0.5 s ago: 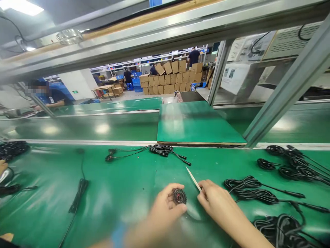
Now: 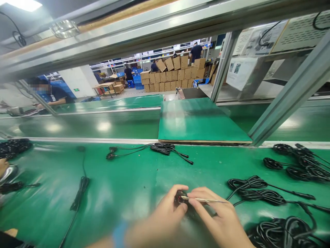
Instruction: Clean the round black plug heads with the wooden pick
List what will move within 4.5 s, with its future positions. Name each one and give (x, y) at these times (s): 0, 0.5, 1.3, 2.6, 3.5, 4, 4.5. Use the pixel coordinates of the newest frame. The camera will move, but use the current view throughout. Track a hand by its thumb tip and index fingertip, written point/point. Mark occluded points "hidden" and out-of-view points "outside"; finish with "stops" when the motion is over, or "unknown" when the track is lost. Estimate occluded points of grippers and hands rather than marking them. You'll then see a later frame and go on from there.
thin wooden pick: (205, 200) (197, 194) (200, 197) (205, 194) (200, 211) (218, 180) (191, 186)
left hand: (192, 206)/(189, 191) (190, 211)/(193, 199) (189, 207)/(190, 199) (189, 218)/(191, 204) (197, 211)/(188, 195) (189, 209)/(185, 192) (188, 211)/(187, 203)
right hand: (193, 200)/(188, 201) (189, 195)/(186, 200) (193, 196)/(191, 200) (196, 195)/(193, 201) (188, 204)/(184, 207) (206, 183)/(203, 178) (204, 190)/(196, 182)

